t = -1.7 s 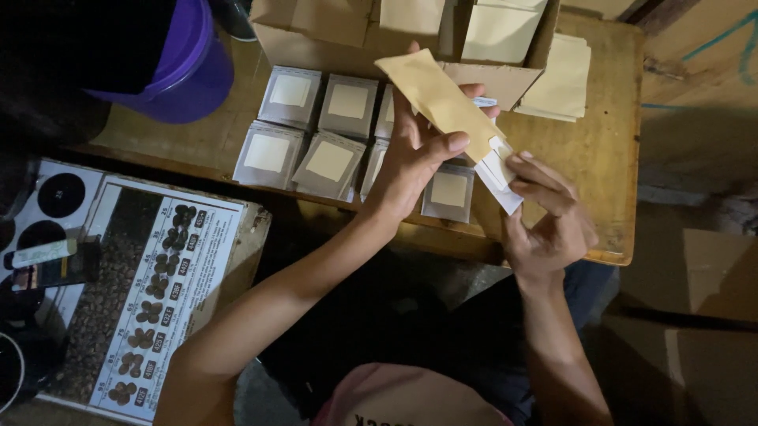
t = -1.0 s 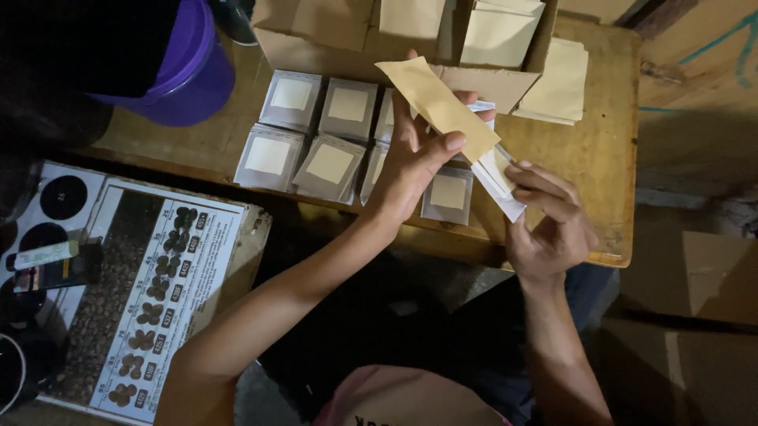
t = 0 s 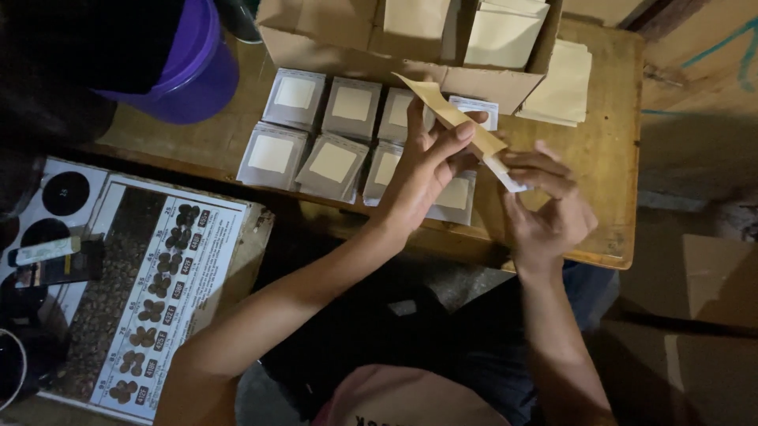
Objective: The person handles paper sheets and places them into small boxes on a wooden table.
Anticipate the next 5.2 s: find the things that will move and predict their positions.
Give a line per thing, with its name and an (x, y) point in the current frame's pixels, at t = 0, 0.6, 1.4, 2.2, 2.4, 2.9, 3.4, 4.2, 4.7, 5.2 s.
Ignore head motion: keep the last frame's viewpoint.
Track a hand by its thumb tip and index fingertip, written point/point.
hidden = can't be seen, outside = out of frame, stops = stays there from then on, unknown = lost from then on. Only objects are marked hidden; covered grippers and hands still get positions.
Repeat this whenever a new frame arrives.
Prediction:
tan paper pouch: (452, 116) (453, 118) (507, 123) (560, 118) (549, 124) (504, 151) (470, 95) outside (412, 16) (415, 16)
white filter sachets: (507, 173) (496, 161) hidden hidden hidden hidden hidden hidden hidden hidden
left hand: (471, 130)/(437, 87) (485, 130)/(424, 84) (466, 111)/(465, 121) (480, 134)/(487, 114) (469, 121)/(482, 103) (492, 148)/(493, 132) (441, 92)/(440, 81) outside outside outside
right hand: (502, 175)/(515, 173) (497, 160)/(514, 143) (541, 132)/(571, 69) (609, 95)/(637, 38) (618, 92)/(624, 43) (539, 124)/(584, 61) (480, 150)/(483, 145) outside (447, 6)/outside (451, 21)/(455, 4)

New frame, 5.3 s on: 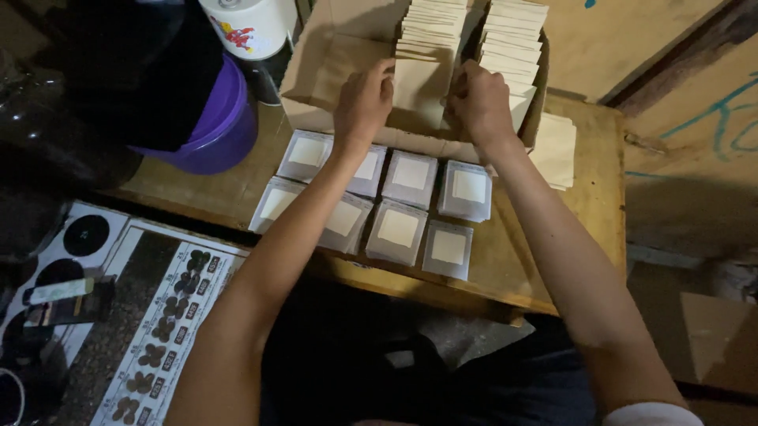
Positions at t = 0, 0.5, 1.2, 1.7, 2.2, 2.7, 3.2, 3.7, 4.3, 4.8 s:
tan paper pouch: (554, 149) (554, 149) (554, 149) (554, 149) (556, 151) (579, 149) (631, 113) (526, 148) (465, 164) (464, 156)
left hand: (388, 81)/(392, 63) (390, 90)/(392, 68) (391, 93)/(392, 71) (391, 92)/(394, 76) (390, 94)/(395, 78) (395, 88)/(397, 67) (419, 83)/(425, 62) (485, 173)/(477, 157) (441, 155)/(441, 150) (431, 151)/(427, 149)
right hand: (459, 101)/(455, 92) (464, 102)/(457, 108) (482, 82)/(464, 73) (635, 109)/(617, 120) (560, 145)/(583, 143) (597, 141)/(613, 160) (606, 134)/(620, 121) (528, 150)/(527, 149) (491, 157)/(502, 135) (490, 161)/(511, 125)

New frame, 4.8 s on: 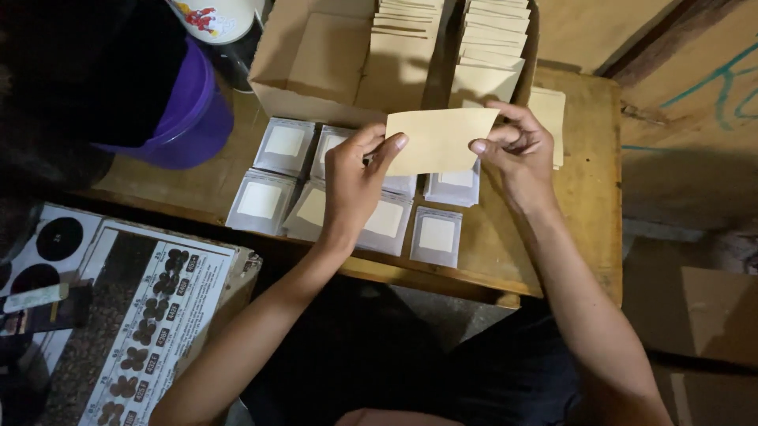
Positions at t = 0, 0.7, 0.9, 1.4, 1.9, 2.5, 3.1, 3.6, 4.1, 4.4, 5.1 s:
tan paper pouch: (439, 141) (438, 144) (437, 145) (446, 141) (444, 143) (444, 149) (436, 155) (434, 155) (445, 155) (440, 155) (460, 131)
left hand: (403, 137)/(400, 135) (402, 143)/(403, 140) (401, 142)/(401, 138) (398, 140)/(402, 142) (400, 144)/(401, 142) (410, 154)/(409, 155) (410, 163)/(397, 174) (410, 163)/(406, 152) (407, 155)/(413, 164) (408, 152)/(412, 166) (410, 159)/(408, 176)
right hand: (472, 144)/(493, 103) (470, 143)/(495, 124) (471, 146)/(492, 121) (482, 139)/(484, 137) (478, 143)/(481, 131) (486, 150)/(482, 140) (469, 168)/(459, 143) (476, 179)/(458, 151) (481, 161)/(464, 144) (475, 170)/(461, 147) (514, 148)/(497, 133)

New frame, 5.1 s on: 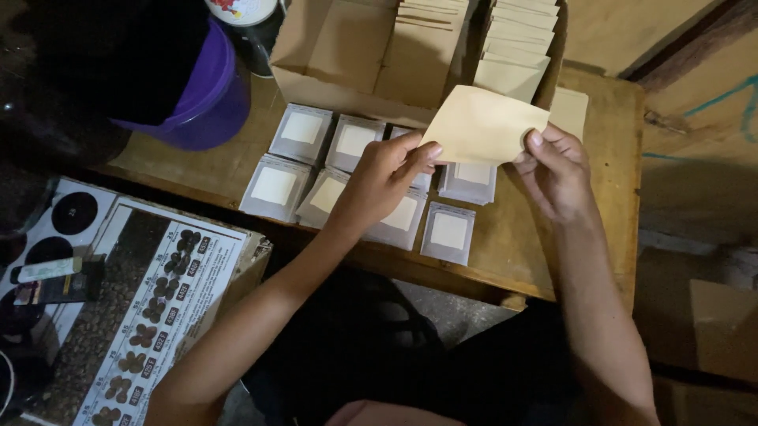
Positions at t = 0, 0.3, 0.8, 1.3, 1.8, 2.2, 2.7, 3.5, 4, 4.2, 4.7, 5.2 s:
tan paper pouch: (483, 125) (467, 147) (479, 123) (483, 121) (426, 147) (410, 138) (412, 142) (396, 130) (401, 134) (399, 134) (398, 131) (406, 134)
white filter sachets: (448, 232) (448, 232) (448, 232) (448, 232) (448, 232) (448, 232) (448, 232) (448, 232) (448, 237) (453, 241) (458, 246) (474, 228)
left hand: (435, 150)/(431, 168) (422, 132)/(397, 162) (420, 144)/(421, 122) (434, 147)/(398, 93) (468, 202)/(432, 109) (449, 177)/(378, 95) (436, 187)/(369, 95) (415, 157)/(345, 94) (417, 162)/(352, 99) (415, 160)/(344, 97) (420, 156)/(342, 98) (432, 152)/(365, 106)
right hand: (536, 146)/(519, 130) (510, 156)/(515, 173) (521, 162)/(511, 116) (479, 170)/(488, 125) (437, 217)/(437, 176) (437, 205)/(441, 176) (451, 202)/(447, 171) (447, 244)/(474, 225) (427, 250)/(471, 217) (433, 260)/(472, 214) (441, 267)/(469, 236) (462, 248)/(488, 229)

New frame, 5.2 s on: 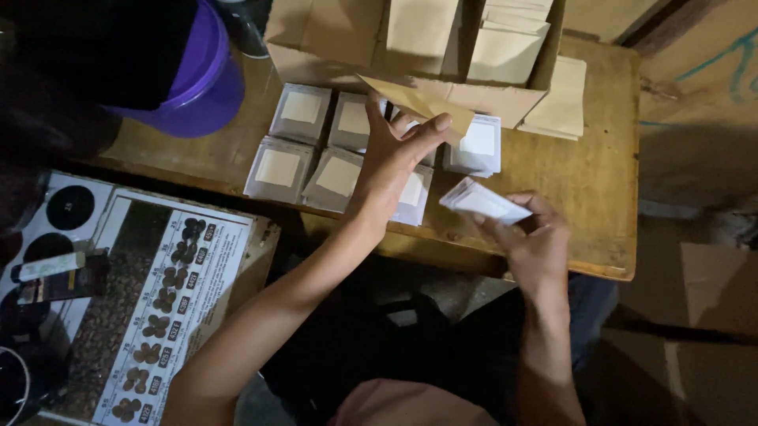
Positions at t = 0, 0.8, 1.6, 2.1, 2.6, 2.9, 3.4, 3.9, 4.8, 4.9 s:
tan paper pouch: (420, 106) (443, 128) (455, 137) (491, 147) (509, 159) (507, 160) (501, 131) (483, 134) (416, 40) (417, 43)
white filter sachets: (483, 202) (509, 178) (497, 181) hidden hidden hidden hidden hidden hidden hidden
left hand: (453, 121)/(374, 82) (468, 139)/(413, 99) (482, 157)/(413, 115) (503, 171)/(424, 113) (477, 154)/(478, 128) (487, 162)/(492, 141) (460, 139)/(462, 119) (468, 126)/(464, 132) (379, 22)/outside (376, 31)/(390, 4)
right hand: (475, 221)/(500, 201) (502, 179)/(514, 177) (498, 183)/(502, 176) (517, 178)/(521, 170) (527, 165)/(540, 142) (526, 153)/(535, 132) (557, 111)/(567, 101) (508, 130)/(522, 122) (457, 22)/(448, 17) (465, 30)/(448, 22)

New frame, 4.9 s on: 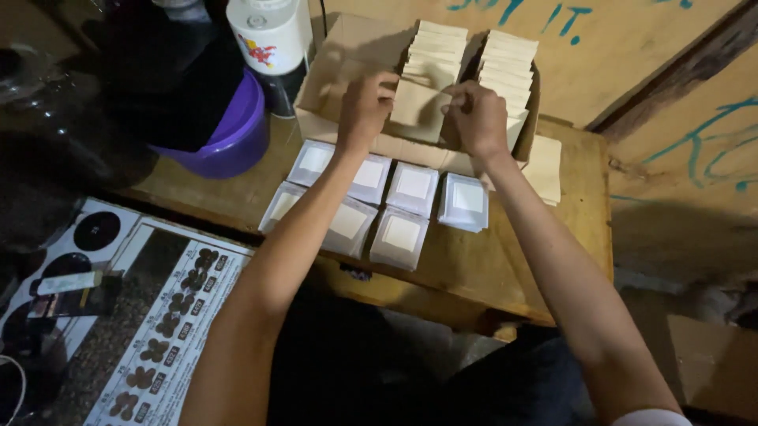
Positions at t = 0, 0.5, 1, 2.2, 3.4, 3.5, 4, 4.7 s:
tan paper pouch: (542, 168) (542, 168) (542, 168) (542, 168) (542, 168) (542, 168) (542, 166) (585, 126)
left hand: (387, 100)/(400, 81) (393, 105)/(401, 83) (388, 104)/(403, 74) (395, 94)/(398, 75) (411, 138)/(416, 129) (412, 137)/(416, 128) (416, 133)/(420, 122) (424, 132)/(429, 123)
right hand: (458, 105)/(445, 98) (455, 108)/(450, 92) (457, 113)/(453, 93) (448, 100)/(452, 112) (592, 111)/(599, 107) (606, 126)/(608, 128) (551, 165)/(580, 160) (569, 146)/(599, 135)

